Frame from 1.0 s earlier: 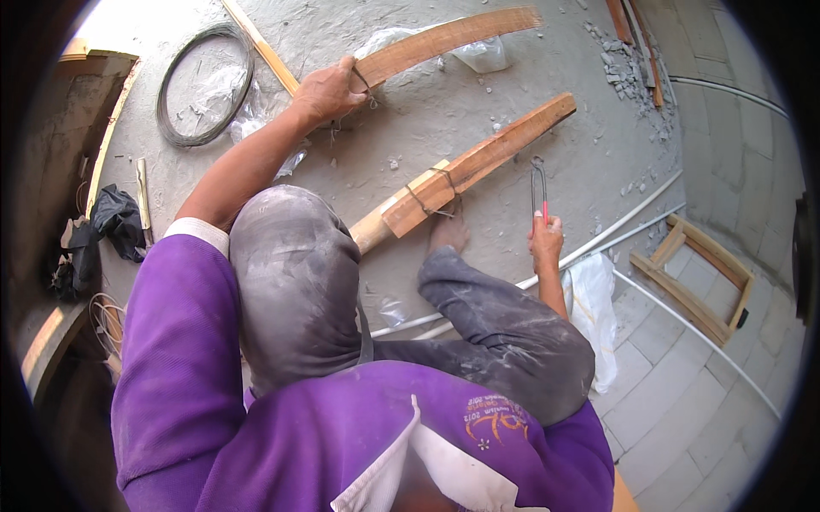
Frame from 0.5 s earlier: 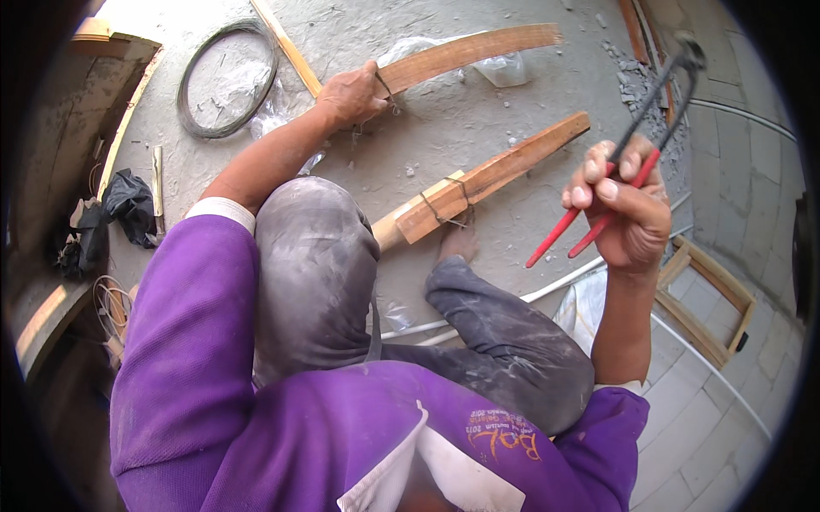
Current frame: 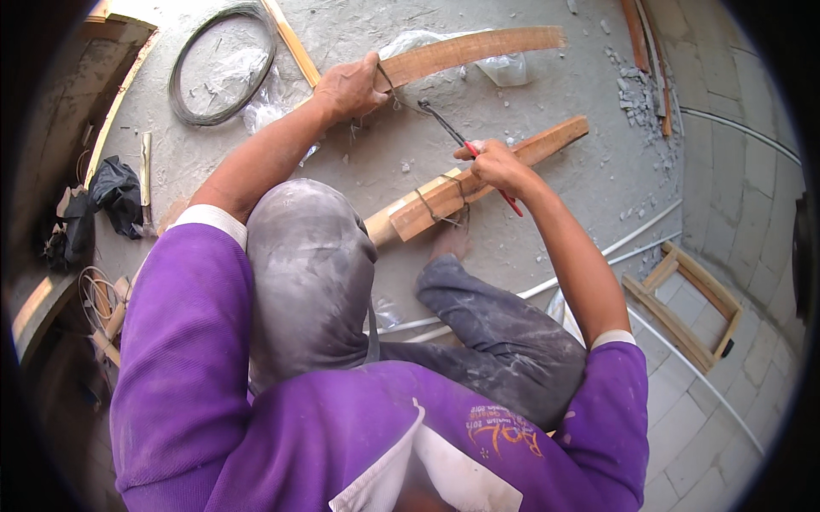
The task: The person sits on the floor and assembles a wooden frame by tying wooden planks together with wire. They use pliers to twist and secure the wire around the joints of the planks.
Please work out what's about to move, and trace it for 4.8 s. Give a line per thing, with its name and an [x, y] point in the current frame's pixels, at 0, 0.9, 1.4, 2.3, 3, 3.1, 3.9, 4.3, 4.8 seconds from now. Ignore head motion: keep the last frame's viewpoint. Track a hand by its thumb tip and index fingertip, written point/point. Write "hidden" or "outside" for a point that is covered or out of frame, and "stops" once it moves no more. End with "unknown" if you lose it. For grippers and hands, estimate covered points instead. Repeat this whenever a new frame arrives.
red-handled pliers: [468, 147] [465, 127] [457, 135] [449, 136] [437, 139] [439, 140] [427, 165] [448, 158] [455, 153]
left hand: [381, 91]/[368, 68] [381, 93]/[366, 71] [381, 93]/[366, 72] [380, 93]/[364, 71] [379, 93]/[365, 71] [378, 93]/[364, 71] [379, 92]/[366, 70] [414, 131]/[444, 111] [436, 144]/[438, 138]
right hand: [481, 169]/[461, 152] [483, 148]/[455, 139] [477, 158]/[442, 146] [466, 159]/[440, 141] [446, 155]/[454, 156] [447, 154]/[456, 156] [419, 168]/[425, 186] [436, 161]/[446, 176] [460, 157]/[469, 138]

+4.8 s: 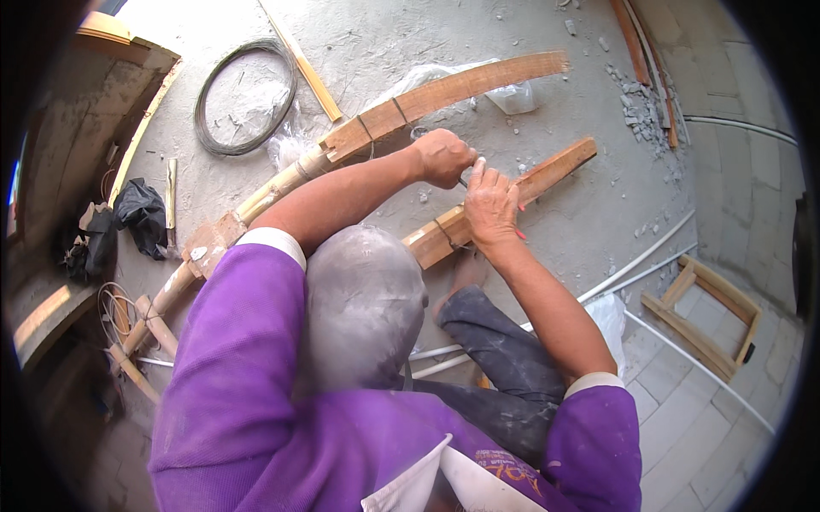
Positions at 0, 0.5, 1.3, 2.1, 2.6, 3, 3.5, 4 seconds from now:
red-handled pliers: [469, 182] [452, 187] [443, 199] [466, 185] [466, 174] [469, 174] [475, 164] [461, 163]
left hand: [451, 174]/[453, 168] [397, 132]/[408, 93] [397, 122]/[397, 102] stops
right hand: [474, 186]/[482, 166] [446, 201]/[452, 205] [445, 204]/[440, 200] [474, 198]/[465, 192] [470, 187]/[458, 181] [474, 189]/[463, 183] [486, 184]/[471, 176] [476, 177]/[466, 166]

